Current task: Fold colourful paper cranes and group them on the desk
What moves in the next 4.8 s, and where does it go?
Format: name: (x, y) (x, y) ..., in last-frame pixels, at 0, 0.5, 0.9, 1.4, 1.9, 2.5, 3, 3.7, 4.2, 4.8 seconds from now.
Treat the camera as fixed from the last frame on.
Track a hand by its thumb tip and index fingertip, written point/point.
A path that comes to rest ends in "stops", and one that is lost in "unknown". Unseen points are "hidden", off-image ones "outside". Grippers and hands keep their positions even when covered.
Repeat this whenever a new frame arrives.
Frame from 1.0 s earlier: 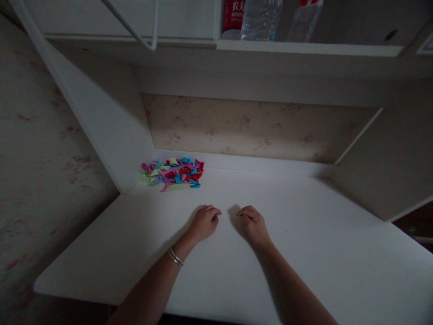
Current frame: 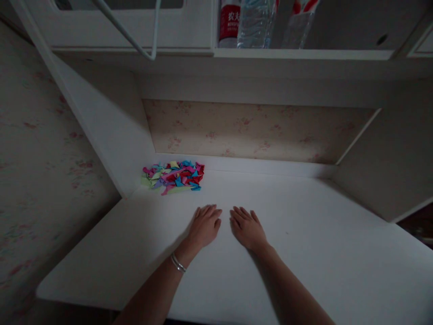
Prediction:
light green folded paper: (179, 190) (179, 190) (179, 190) (179, 190) (179, 190) (179, 190) (184, 188) (186, 184) (225, 204) (233, 206)
left hand: (219, 220)/(223, 211) (219, 221)/(223, 214) (219, 221)/(223, 214) (220, 221)/(223, 214) (219, 220)/(223, 214) (217, 218)/(221, 213) (181, 192)/(182, 188) (184, 196)/(189, 189) (224, 212)/(219, 201) (229, 221)/(230, 223)

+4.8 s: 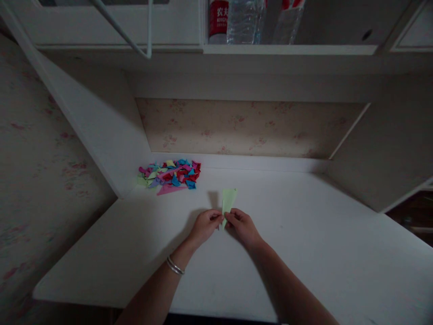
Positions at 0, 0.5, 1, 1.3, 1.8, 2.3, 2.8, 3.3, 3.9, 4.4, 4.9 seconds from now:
light green folded paper: (228, 202) (228, 202) (228, 202) (227, 202) (228, 203) (228, 201) (249, 173) (252, 176) (253, 173) stops
right hand: (226, 213)/(227, 219) (228, 211)/(227, 219) (228, 211)/(227, 219) (228, 212)/(227, 220) (228, 212)/(227, 219) (229, 209)/(228, 218) (250, 180)/(251, 185) (260, 178)/(259, 181) (262, 172)/(261, 174) (261, 173)/(261, 175) (248, 181)/(248, 178)

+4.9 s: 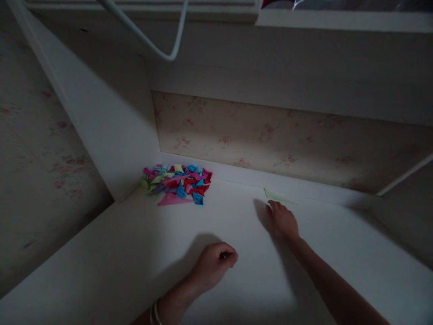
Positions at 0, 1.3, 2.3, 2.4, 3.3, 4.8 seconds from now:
blue paper crane: (198, 199) (198, 199) (204, 201) (212, 207) (244, 255) (240, 250)
left hand: (235, 257)/(239, 263) (237, 270)/(240, 276) (204, 211)/(205, 211) (209, 217)/(210, 216) (234, 262)/(230, 254) (233, 258)/(224, 251)
right hand: (270, 208)/(269, 203) (236, 280)/(230, 260) (237, 279)/(228, 267) (238, 275)/(232, 264) (265, 261)/(255, 263) (256, 264)/(248, 261)

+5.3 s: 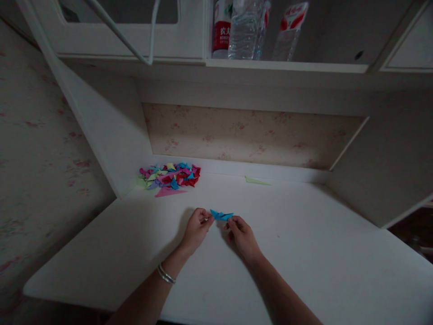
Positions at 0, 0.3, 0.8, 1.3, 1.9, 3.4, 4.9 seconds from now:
blue paper crane: (221, 216) (221, 216) (222, 216) (222, 216) (222, 216) (222, 216) (255, 188)
left hand: (214, 218)/(207, 217) (214, 218)/(208, 217) (216, 218)/(210, 221) (216, 219)/(211, 222) (217, 219)/(211, 222) (215, 219)/(210, 221) (250, 187)/(253, 187)

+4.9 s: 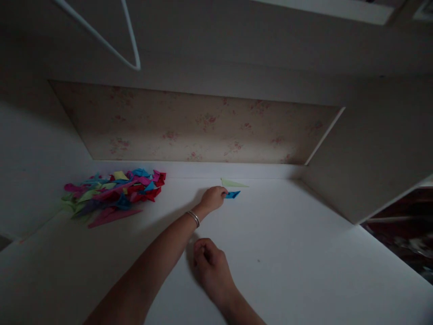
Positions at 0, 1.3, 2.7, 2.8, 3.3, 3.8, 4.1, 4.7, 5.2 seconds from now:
red paper crane: (152, 194) (152, 194) (152, 194) (152, 194) (152, 194) (152, 196) (156, 194) (174, 244) (177, 255)
left hand: (225, 195)/(229, 194) (197, 221)/(198, 217) (158, 274)/(165, 267) (160, 274)/(167, 267) (161, 265)/(167, 258) (169, 262)/(175, 255) (167, 262)/(175, 255) (158, 254)/(162, 242) (164, 263)/(169, 258)
right hand: (197, 248)/(193, 253) (195, 251)/(190, 254) (193, 258)/(194, 257) (193, 259)/(193, 258) (163, 218)/(162, 214) (146, 199)/(150, 193) (155, 198)/(156, 196) (174, 246)/(174, 248) (179, 260)/(183, 247)

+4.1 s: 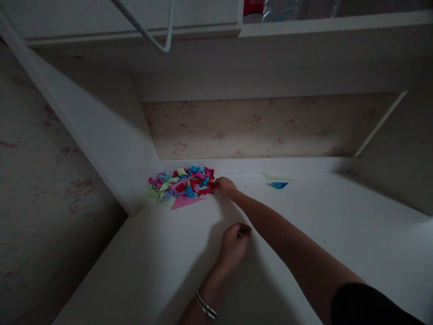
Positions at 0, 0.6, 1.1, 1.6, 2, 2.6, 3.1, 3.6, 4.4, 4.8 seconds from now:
red paper crane: (212, 186) (248, 221) (253, 230) (252, 227) stops
left hand: (249, 233)/(252, 229) (246, 223)/(241, 218) (254, 230)/(250, 229) stops
right hand: (215, 188)/(215, 187) (255, 219)/(252, 222) (263, 230)/(259, 223) (264, 232)/(259, 233) (267, 227)/(261, 228) stops

